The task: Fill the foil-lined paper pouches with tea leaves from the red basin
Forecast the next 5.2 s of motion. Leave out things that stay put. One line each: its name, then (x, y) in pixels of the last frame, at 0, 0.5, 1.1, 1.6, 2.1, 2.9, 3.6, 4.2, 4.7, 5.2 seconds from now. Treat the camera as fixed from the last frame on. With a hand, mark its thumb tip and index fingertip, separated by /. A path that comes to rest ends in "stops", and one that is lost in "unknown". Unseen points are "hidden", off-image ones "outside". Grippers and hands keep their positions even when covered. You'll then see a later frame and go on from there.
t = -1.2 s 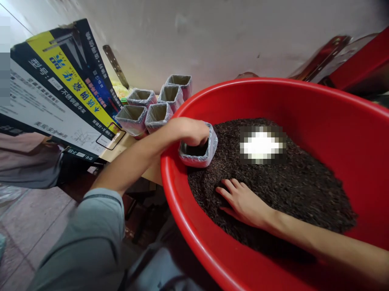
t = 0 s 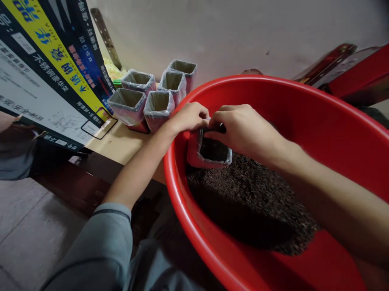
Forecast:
right hand: (201, 132)/(206, 128) (227, 122)/(222, 116) (218, 141)/(218, 136) (226, 132)/(227, 130) (243, 96)/(238, 97) (238, 105)/(237, 103) (235, 128)/(235, 121) (239, 100)/(250, 97) (218, 115)/(217, 122) (219, 146)/(220, 137)

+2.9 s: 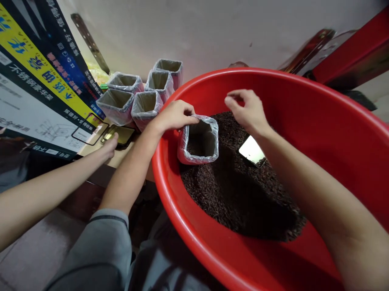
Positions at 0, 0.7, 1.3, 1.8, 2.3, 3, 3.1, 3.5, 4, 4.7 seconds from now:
right hand: (223, 100)/(223, 98) (224, 123)/(224, 116) (214, 96)/(226, 91) (196, 112)/(198, 119) (210, 142)/(212, 133) (219, 162)/(217, 154) (223, 147)/(226, 139) (204, 107)/(210, 105) (218, 111)/(206, 101) (209, 156)/(210, 157)

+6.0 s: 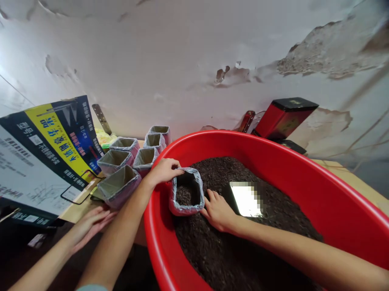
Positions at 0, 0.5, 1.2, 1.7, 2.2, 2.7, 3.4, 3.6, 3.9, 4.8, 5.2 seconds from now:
left hand: (183, 171)/(180, 173) (184, 171)/(181, 173) (184, 172)/(181, 174) (183, 172)/(183, 171) (184, 192)/(187, 192) (181, 189)/(184, 190) (179, 192)/(181, 191) (182, 198)/(184, 195) (181, 189)/(185, 190) (175, 193)/(182, 197) (178, 169)/(183, 161)
right hand: (200, 203)/(201, 195) (200, 208)/(201, 208) (202, 147)/(200, 155) (192, 169)/(189, 175) (213, 250)/(203, 217) (213, 251)/(201, 217) (213, 249)/(202, 219) (213, 247)/(202, 219) (213, 247)/(202, 219) (213, 247)/(203, 219) (209, 253)/(200, 219)

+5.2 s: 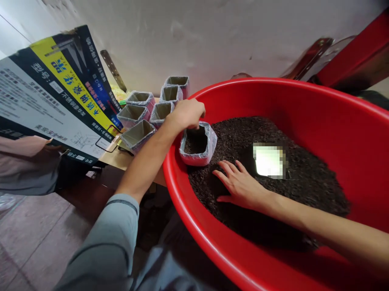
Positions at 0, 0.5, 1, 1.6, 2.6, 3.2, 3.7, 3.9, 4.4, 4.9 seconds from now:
red square tin with plastic liner: (198, 145) (201, 149) (206, 146) stops
left hand: (195, 125)/(201, 117) (208, 131)/(206, 128) (216, 127)/(213, 124) (211, 123)/(210, 126) (216, 129)/(212, 129) (212, 124)/(209, 131) (213, 125)/(211, 129) (215, 129)/(210, 129) stops
right hand: (217, 197)/(213, 173) (210, 189)/(210, 183) (233, 118)/(231, 119) (209, 116)/(209, 119) unknown

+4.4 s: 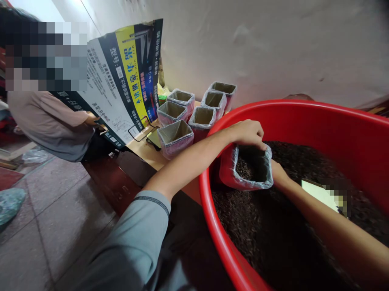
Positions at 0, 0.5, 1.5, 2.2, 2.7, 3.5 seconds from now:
left hand: (263, 148)/(256, 147) (262, 148)/(256, 146) (263, 147)/(256, 146) (264, 148)/(256, 147) (237, 130)/(238, 127) (246, 153)/(246, 155)
right hand: (256, 165)/(252, 166) (268, 159)/(268, 154) (280, 129)/(277, 125) (286, 131)/(272, 139) (254, 143)/(246, 148) (286, 222)/(260, 213)

